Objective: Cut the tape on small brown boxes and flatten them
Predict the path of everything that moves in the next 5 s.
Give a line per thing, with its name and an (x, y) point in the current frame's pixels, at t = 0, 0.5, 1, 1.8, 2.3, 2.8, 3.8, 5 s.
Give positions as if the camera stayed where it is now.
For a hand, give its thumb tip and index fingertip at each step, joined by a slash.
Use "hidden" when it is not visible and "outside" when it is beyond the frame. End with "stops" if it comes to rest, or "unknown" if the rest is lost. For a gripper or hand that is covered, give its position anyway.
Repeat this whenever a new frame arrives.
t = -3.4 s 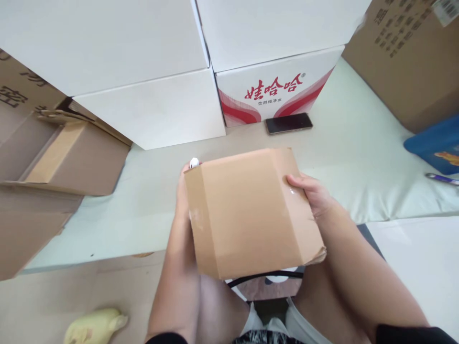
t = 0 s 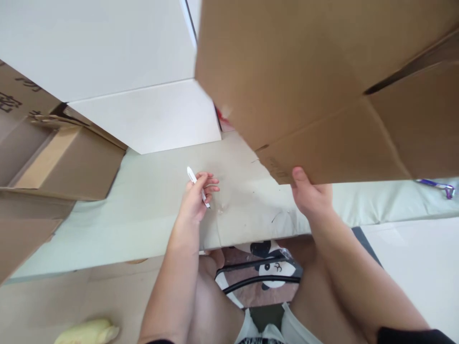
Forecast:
flattened small brown cardboard box: hidden (421, 105) (370, 76) (349, 78) (345, 89) stops
white utility knife: (198, 187) (198, 189) (200, 188) (210, 188) (218, 192) (213, 188) (115, 203) (164, 224)
small brown cardboard box with tabbed flaps: (68, 164) (68, 164) (68, 164) (68, 164) (68, 164) (68, 164) (68, 164) (152, 177)
left hand: (211, 172)/(209, 177) (214, 180)/(211, 181) (215, 181)/(212, 183) (225, 180)/(221, 184) (222, 174)/(225, 181) (203, 178)/(212, 182) (63, 232)/(59, 247) outside

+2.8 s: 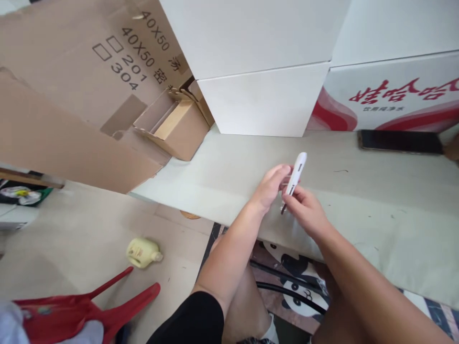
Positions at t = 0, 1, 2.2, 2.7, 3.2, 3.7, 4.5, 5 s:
white utility knife: (294, 179) (211, 162) (242, 194) (321, 244) (360, 218) (364, 224) (433, 266) (396, 246)
small brown cardboard box with tabbed flaps: (174, 126) (174, 126) (232, 151) (302, 175) (313, 160) (306, 158) (296, 188) (293, 190)
left hand: (290, 165)/(296, 172) (174, 170)/(173, 180) (139, 184)/(146, 195) (212, 155)/(214, 168) (270, 144)/(277, 154) (267, 149)/(273, 150) (249, 147)/(260, 146) (262, 144)/(262, 157)
right hand: (280, 195)/(282, 199) (197, 164)/(201, 151) (225, 192)/(233, 183) (291, 214)/(316, 219) (328, 198)/(349, 188) (323, 201)/(344, 191) (387, 230)/(377, 231) (351, 220)/(359, 209)

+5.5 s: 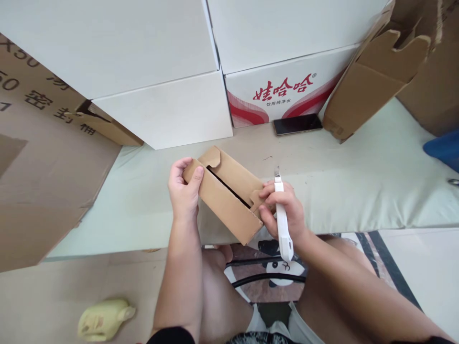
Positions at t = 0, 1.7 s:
white utility knife: (282, 218) (267, 223)
small brown cardboard box with tabbed flaps: (226, 195) (218, 205)
right hand: (261, 204)/(264, 207) (240, 250)/(245, 208)

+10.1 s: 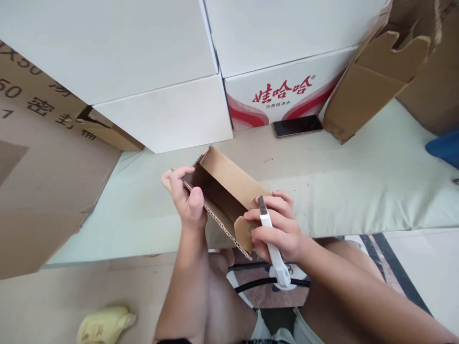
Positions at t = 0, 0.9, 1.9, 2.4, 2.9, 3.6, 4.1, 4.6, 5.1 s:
white utility knife: (273, 246) (332, 234) (281, 241) (328, 203) (305, 198) (298, 191) (316, 166) (304, 182) (304, 180)
small brown cardboard box with tabbed flaps: (224, 201) (228, 204) (225, 213) (241, 206) (237, 192) (231, 174) (252, 173) (239, 161) (244, 156)
left hand: (199, 185)/(195, 172) (184, 186)/(183, 165) (194, 178)/(201, 169) (191, 178)/(195, 179) unknown
right hand: (253, 232)/(252, 238) (300, 227)/(306, 222) (231, 265)/(243, 242) (291, 211)/(280, 203) (269, 231)/(284, 186) (268, 216)/(290, 173) (295, 156)/(280, 164) (281, 180)/(293, 162) (278, 171)/(292, 162)

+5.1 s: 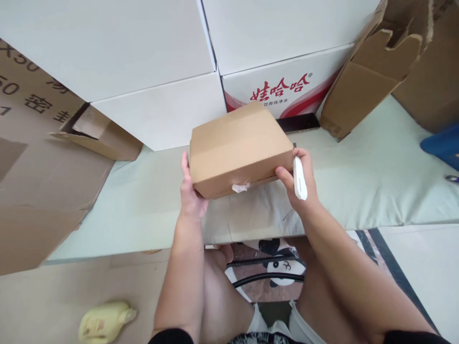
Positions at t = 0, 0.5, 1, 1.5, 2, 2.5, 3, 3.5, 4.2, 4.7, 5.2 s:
white utility knife: (299, 176) (329, 190) (298, 206) (285, 209) (286, 203) (299, 189) (305, 182) (307, 181) (304, 185) (288, 187) (271, 189)
small brown cardboard box with tabbed flaps: (240, 153) (230, 150) (234, 149) (239, 151) (249, 158) (245, 157) (241, 157) (235, 157) (262, 131) (229, 141) (229, 140)
left hand: (187, 175)/(192, 154) (199, 166)/(183, 160) (206, 167)/(187, 161) (214, 168)/(192, 161) (225, 174)/(204, 162) (218, 173)/(201, 165) (211, 173)/(196, 164) (204, 170)/(190, 164) (224, 172)/(214, 170) (235, 182)/(216, 161) (229, 183)/(223, 172)
right hand: (273, 168)/(288, 158) (307, 166)/(303, 163) (275, 195)/(271, 187) (252, 200)/(260, 194) (250, 194)/(258, 193) (262, 180)/(273, 183) (270, 174)/(280, 177) (274, 172)/(283, 174) (277, 173)/(291, 162) (259, 182)/(269, 169) (248, 191)/(260, 174)

